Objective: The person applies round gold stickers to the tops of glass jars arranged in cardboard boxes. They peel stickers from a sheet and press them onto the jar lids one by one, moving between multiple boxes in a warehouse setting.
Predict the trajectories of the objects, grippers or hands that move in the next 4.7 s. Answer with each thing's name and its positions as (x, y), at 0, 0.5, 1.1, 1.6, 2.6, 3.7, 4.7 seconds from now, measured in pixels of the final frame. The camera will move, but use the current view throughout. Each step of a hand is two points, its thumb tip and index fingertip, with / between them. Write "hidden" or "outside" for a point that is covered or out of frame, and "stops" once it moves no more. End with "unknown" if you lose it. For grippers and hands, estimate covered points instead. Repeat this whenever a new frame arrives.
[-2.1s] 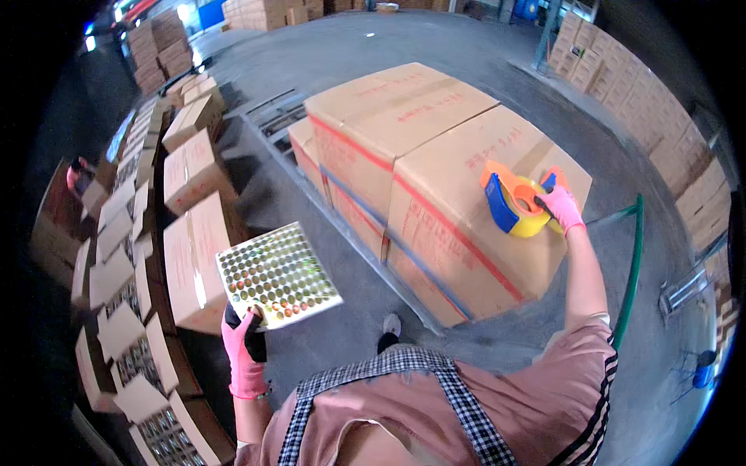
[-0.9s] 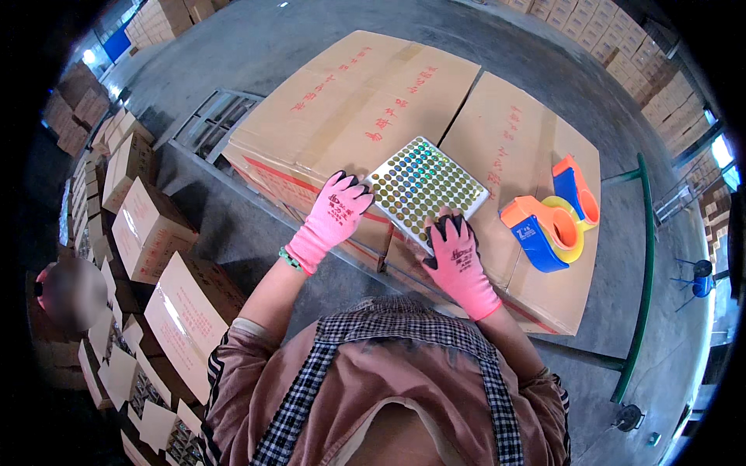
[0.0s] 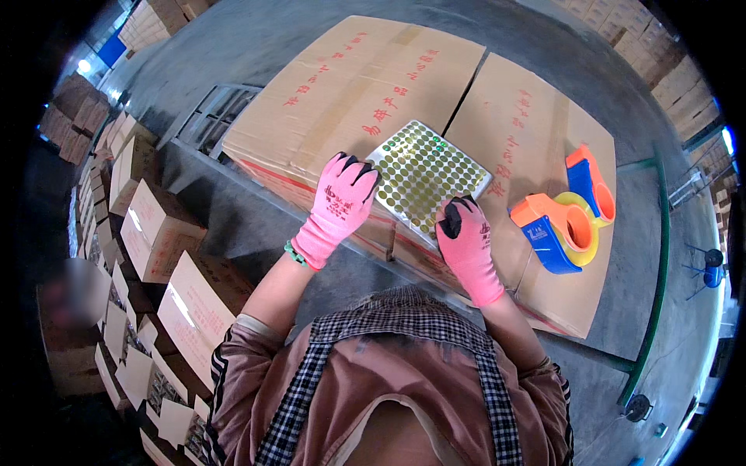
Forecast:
stack of gold sticker sheets: (427, 178) (425, 168) (425, 173) (428, 170) stops
single sheet of round gold stickers: hidden (414, 177) (417, 181) (400, 201) (418, 174) (398, 229) (249, 397)
left hand: (371, 187)/(374, 174) (377, 221)/(386, 214) (387, 225)/(398, 213) (368, 247)/(377, 235) (377, 226)/(383, 218) (391, 273)/(389, 242) (237, 434)/(240, 419)
right hand: (431, 219)/(444, 205) (415, 219)/(423, 206) (433, 212)/(440, 201) (408, 271)/(423, 204) (430, 206)/(434, 195) (455, 292)/(464, 286) (330, 387)/(296, 367)

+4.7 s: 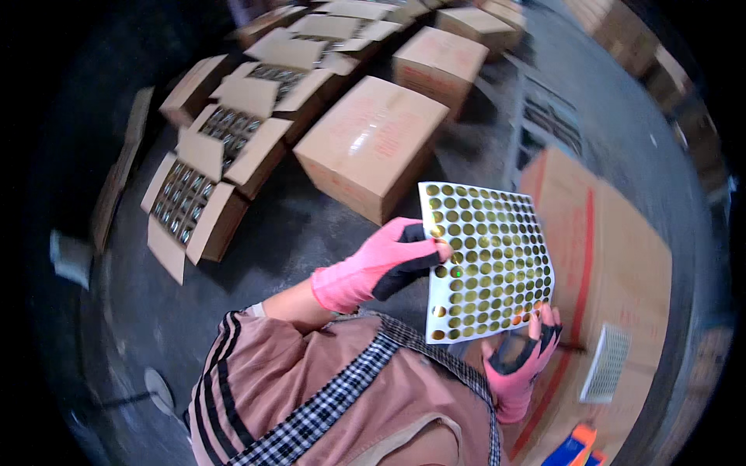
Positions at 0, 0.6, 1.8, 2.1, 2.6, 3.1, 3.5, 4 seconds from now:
single sheet of round gold stickers: (485, 261) (290, 160) (243, 90) (246, 77) (332, 50) (397, 18) (433, 19) (456, 32)
left hand: (448, 247)/(457, 248) (271, 160)/(289, 159) (190, 125)/(199, 126) (203, 124)/(210, 127) (281, 65)/(286, 70) (319, 47)/(322, 51) (347, 28)/(347, 34) (381, 12)/(380, 17)
right hand: (489, 340)/(529, 314) (309, 187)/(334, 152) (249, 86)/(254, 83) (254, 74)/(258, 70) (340, 50)/(344, 48) (404, 19)/(408, 17) (436, 21)/(440, 20) (461, 31)/(464, 30)

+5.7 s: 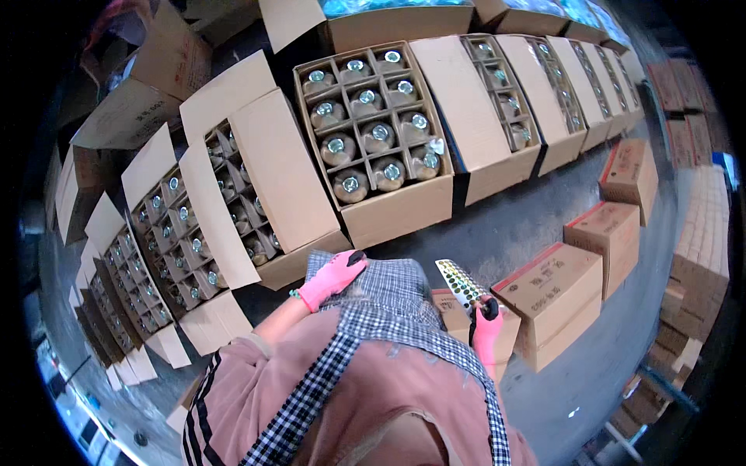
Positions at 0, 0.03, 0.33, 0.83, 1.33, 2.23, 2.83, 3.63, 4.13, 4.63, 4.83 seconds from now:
single sheet of round gold stickers: (463, 287) (464, 277) (462, 202) (480, 154) (477, 117) (479, 120) (477, 118) (442, 114) (357, 134) (346, 138) (345, 150)
left hand: (364, 262)/(359, 258) (366, 258)/(362, 254) (344, 253)/(341, 255) (396, 212)/(377, 205) (339, 203)/(312, 205) (335, 211)/(313, 205) (336, 205)/(314, 209) (356, 173)/(334, 162) (325, 162)/(319, 148) (360, 170)/(344, 160) (357, 159)/(345, 155)
right hand: (475, 303)/(480, 298) (476, 294)/(480, 289) (474, 228)/(474, 221) (501, 160)/(504, 157) (482, 137)/(482, 135) (482, 139)/(483, 137) (483, 136)/(484, 136) (455, 125)/(454, 114) (374, 130)/(367, 126) (363, 128)/(357, 123) (355, 143)/(349, 140)

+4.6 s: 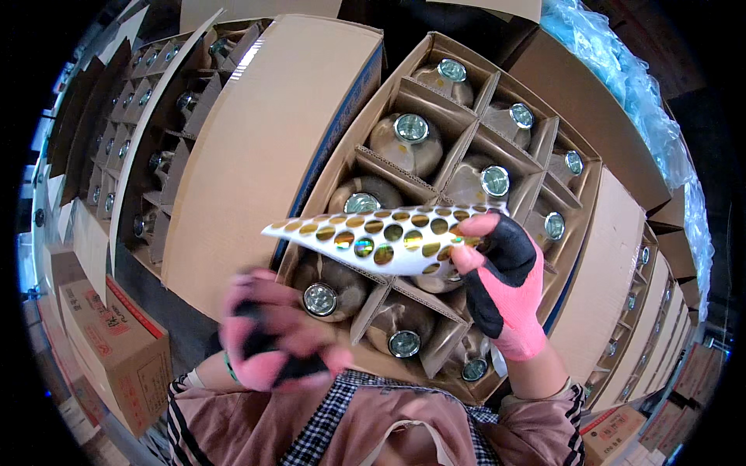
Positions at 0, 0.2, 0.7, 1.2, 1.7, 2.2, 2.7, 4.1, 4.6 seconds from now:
single sheet of round gold stickers: (385, 238) (357, 258) (329, 250) (290, 236) (298, 242) (299, 249) (316, 236) (313, 247) (302, 247)
left hand: (343, 339)/(316, 306) (363, 305)/(354, 260) (341, 290)/(334, 250) (344, 309)/(327, 253) (343, 302)/(334, 261) (337, 300)/(334, 265) (324, 281)/(327, 257) (330, 281)/(326, 264) (333, 286)/(328, 258)
right hand: (449, 257)/(447, 231) (394, 274)/(389, 247) (365, 295)/(371, 271) (372, 296)/(371, 285) (372, 297)/(373, 290) (369, 295)/(370, 281) (381, 306)/(377, 308) (433, 286)/(454, 239) (389, 303)/(397, 283)

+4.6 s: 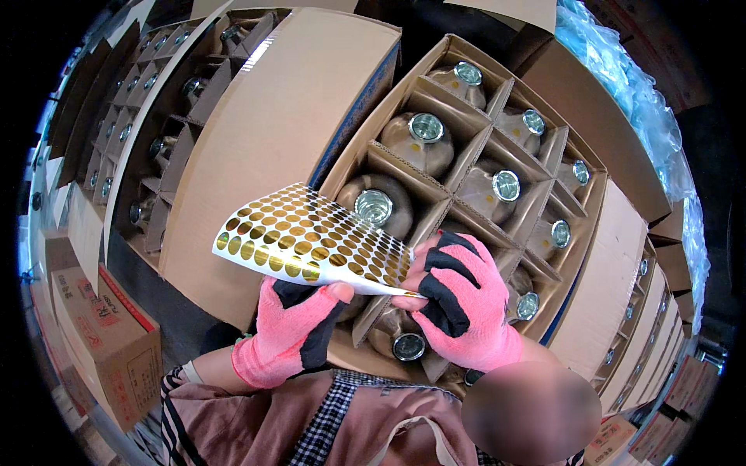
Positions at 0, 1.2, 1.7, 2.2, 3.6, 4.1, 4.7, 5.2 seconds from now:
single sheet of round gold stickers: (312, 241) (318, 239) (331, 233) (321, 231) (398, 326) (130, 349) (62, 320) (62, 294)
left hand: (344, 284)/(339, 255) (340, 287)/(342, 262) (313, 268)/(324, 252) (303, 263)/(312, 248) (376, 407)/(383, 377) (141, 408)/(155, 375) (75, 382)/(80, 357) (61, 307)/(63, 303)
right hand: (402, 304)/(414, 283) (401, 311)/(402, 309) (590, 184)/(595, 176) (571, 180)/(562, 168) (549, 320)/(568, 314) (428, 435)/(442, 427) (366, 378)/(384, 371) (110, 373)/(130, 378)

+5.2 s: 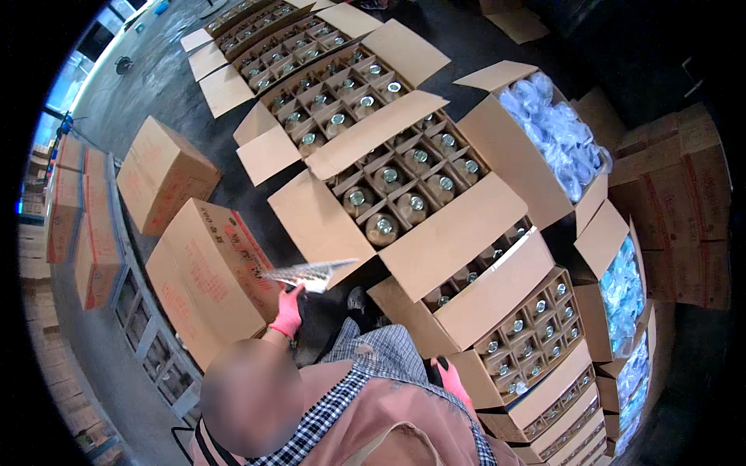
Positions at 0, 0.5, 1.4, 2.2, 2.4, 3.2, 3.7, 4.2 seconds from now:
single sheet of round gold stickers: (307, 275) (256, 310) (351, 219) (331, 235) (322, 251) (383, 205) (398, 208) (401, 201)
cardboard box of glass jars with flaps: (476, 283) (476, 283) (476, 283) (476, 283) (476, 283) (466, 259) (461, 252) (466, 263)
cardboard box of glass jars with flaps: (406, 186) (406, 186) (406, 186) (406, 186) (406, 186) (397, 169) (392, 174) (392, 174)
left hand: (301, 284)/(303, 282) (257, 334)/(257, 336) (321, 236)/(322, 233) (312, 250)/(312, 246) (306, 262)/(305, 255) (372, 224)/(378, 218) (378, 219)/(384, 213) (384, 210)/(390, 202)
right hand: (433, 360)/(430, 362) (432, 371)/(432, 377) (368, 413)/(359, 415) (381, 378)/(379, 384) (406, 344)/(403, 350) (352, 262)/(361, 243) (367, 266)/(375, 251) (437, 312)/(445, 315)

